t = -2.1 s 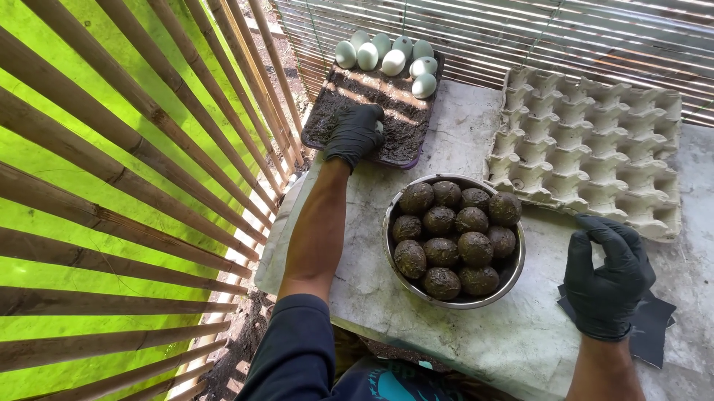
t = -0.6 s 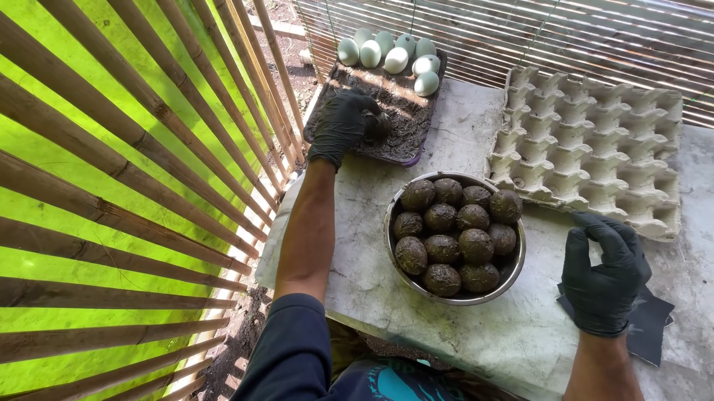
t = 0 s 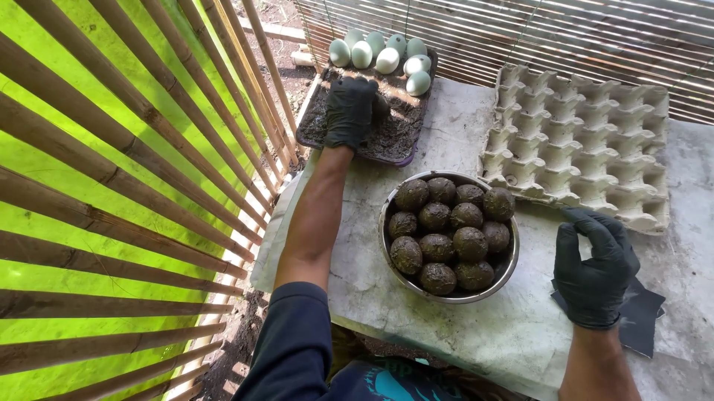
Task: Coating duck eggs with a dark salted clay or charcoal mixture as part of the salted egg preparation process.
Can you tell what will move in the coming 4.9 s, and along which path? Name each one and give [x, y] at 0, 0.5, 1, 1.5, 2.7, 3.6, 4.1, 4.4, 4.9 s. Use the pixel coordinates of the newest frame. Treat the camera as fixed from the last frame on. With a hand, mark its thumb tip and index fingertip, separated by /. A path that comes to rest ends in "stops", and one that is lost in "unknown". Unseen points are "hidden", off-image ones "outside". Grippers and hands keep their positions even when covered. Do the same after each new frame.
dark clay-coated duck egg: [378, 107] [373, 108] [367, 98] [375, 113] hidden [369, 123] [351, 128] [339, 131] [337, 130]
left hand: [373, 99]/[370, 106] [357, 94]/[354, 96] [350, 80]/[358, 69] [390, 88]/[379, 100] [376, 134]/[370, 128] [358, 110]/[371, 115] [368, 125]/[371, 124] [352, 131]/[342, 121] [350, 144]/[332, 131]

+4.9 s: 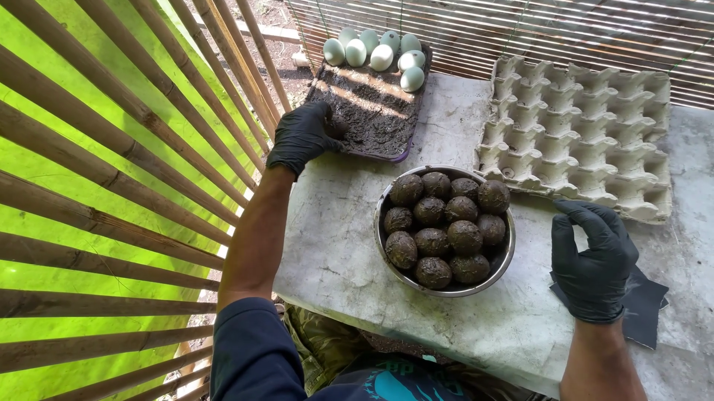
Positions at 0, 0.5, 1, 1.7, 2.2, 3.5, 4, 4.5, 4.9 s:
left hand: [347, 140]/[329, 128] [339, 112]/[339, 113] [393, 134]/[376, 113] [382, 103]/[397, 105] [408, 99]/[408, 108] [372, 115]/[370, 130] [378, 130]/[393, 133] [384, 146]/[392, 158] [348, 124]/[356, 122]
right hand: [565, 212]/[564, 201] [565, 211]/[564, 201] [564, 211]/[562, 199] [565, 212]/[562, 200] [563, 211]/[561, 202] [555, 213]/[553, 202] [554, 214]/[552, 203] [551, 213]/[550, 202] [549, 215]/[546, 204]

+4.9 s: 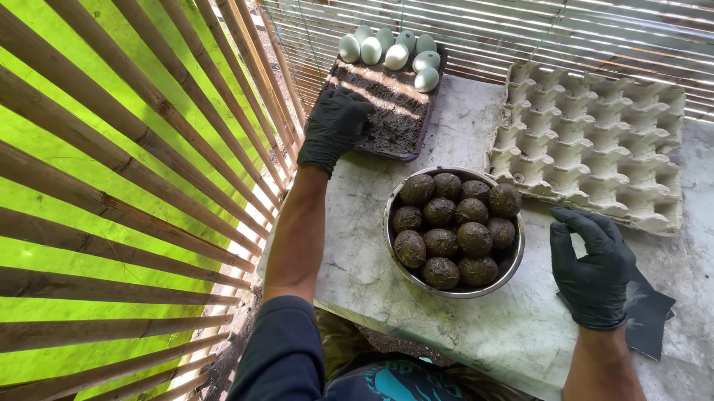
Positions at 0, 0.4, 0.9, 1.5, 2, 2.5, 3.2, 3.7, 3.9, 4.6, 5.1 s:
dark clay-coated duck egg: [350, 121] [353, 123] [363, 122] [386, 124] [393, 128] [376, 108] [391, 121] [397, 122] [400, 126] [394, 129] [384, 102]
left hand: [361, 121]/[369, 119] [341, 129]/[353, 115] [361, 116]/[367, 101] [374, 118]/[395, 113] [386, 128]/[399, 131] [378, 120]/[369, 107] [372, 111]/[381, 96] [400, 114]/[401, 113] [411, 121]/[405, 108] [393, 139]/[396, 132] [394, 122]/[390, 116]
right hand: [561, 221]/[560, 209] [558, 218]/[557, 207] [568, 200]/[568, 188] [555, 211]/[556, 201] [550, 213]/[551, 200] stops

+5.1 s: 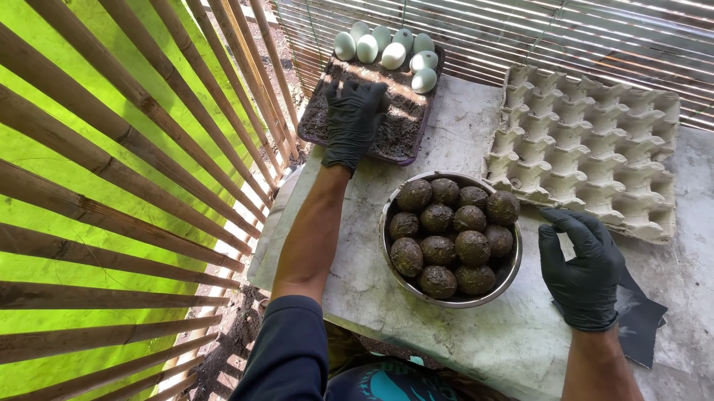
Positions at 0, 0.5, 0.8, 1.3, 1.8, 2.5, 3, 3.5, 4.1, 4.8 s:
dark clay-coated duck egg: [379, 104] [370, 109] [374, 121] [389, 125] [390, 131] [396, 131] [404, 125] [401, 116] [371, 96] [376, 110]
left hand: [389, 124]/[385, 118] [369, 101]/[367, 104] [381, 103]/[369, 92] [389, 139]/[396, 118] [393, 128]/[384, 129] [405, 144]/[390, 131] [409, 139]/[410, 131] [409, 128]/[403, 110] [341, 82]/[351, 80] [365, 99]/[374, 89]

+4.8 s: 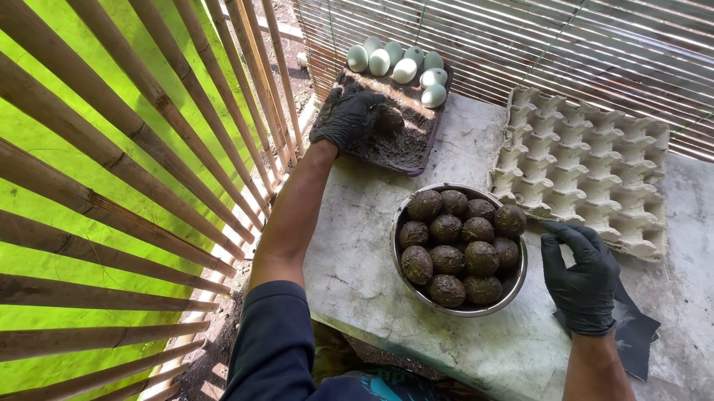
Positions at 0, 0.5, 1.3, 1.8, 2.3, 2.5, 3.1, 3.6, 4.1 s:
dark clay-coated duck egg: [388, 120] [393, 131] [398, 139] [396, 136] [394, 132] [381, 109] [391, 121] [394, 134] [391, 141]
left hand: [378, 110]/[387, 100] [399, 113]/[381, 136] [408, 141]/[407, 119] [407, 150]/[389, 141] [394, 130]/[389, 135] [391, 105]/[373, 105] [394, 107]/[396, 109] [388, 115]/[397, 113] [378, 126]/[395, 119]

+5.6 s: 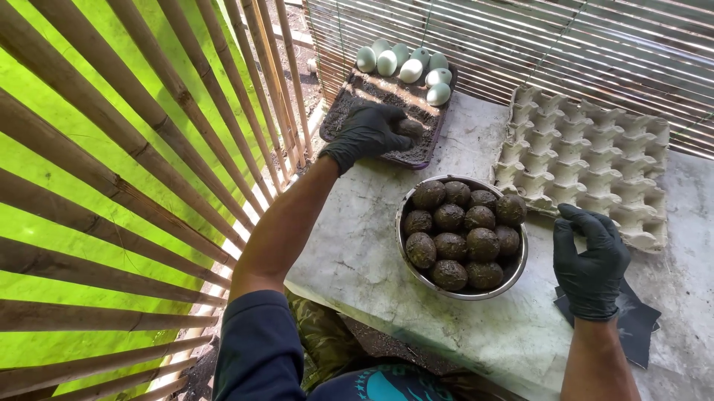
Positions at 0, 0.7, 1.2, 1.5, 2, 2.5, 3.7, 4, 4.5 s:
dark clay-coated duck egg: [409, 130] [462, 191] [461, 196] stops
pale blue-green duck egg: [438, 95] [438, 95] [438, 95] [438, 95] [438, 95] [444, 94] [444, 102] [433, 111] [403, 123]
left hand: [418, 138]/[406, 138] [463, 209]/[462, 180] [464, 187]/[457, 181] [464, 189]/[461, 182] [414, 124]/[415, 107] [443, 101]/[450, 75] [439, 100]/[441, 105] [428, 109]/[432, 106] [403, 125]/[402, 122]

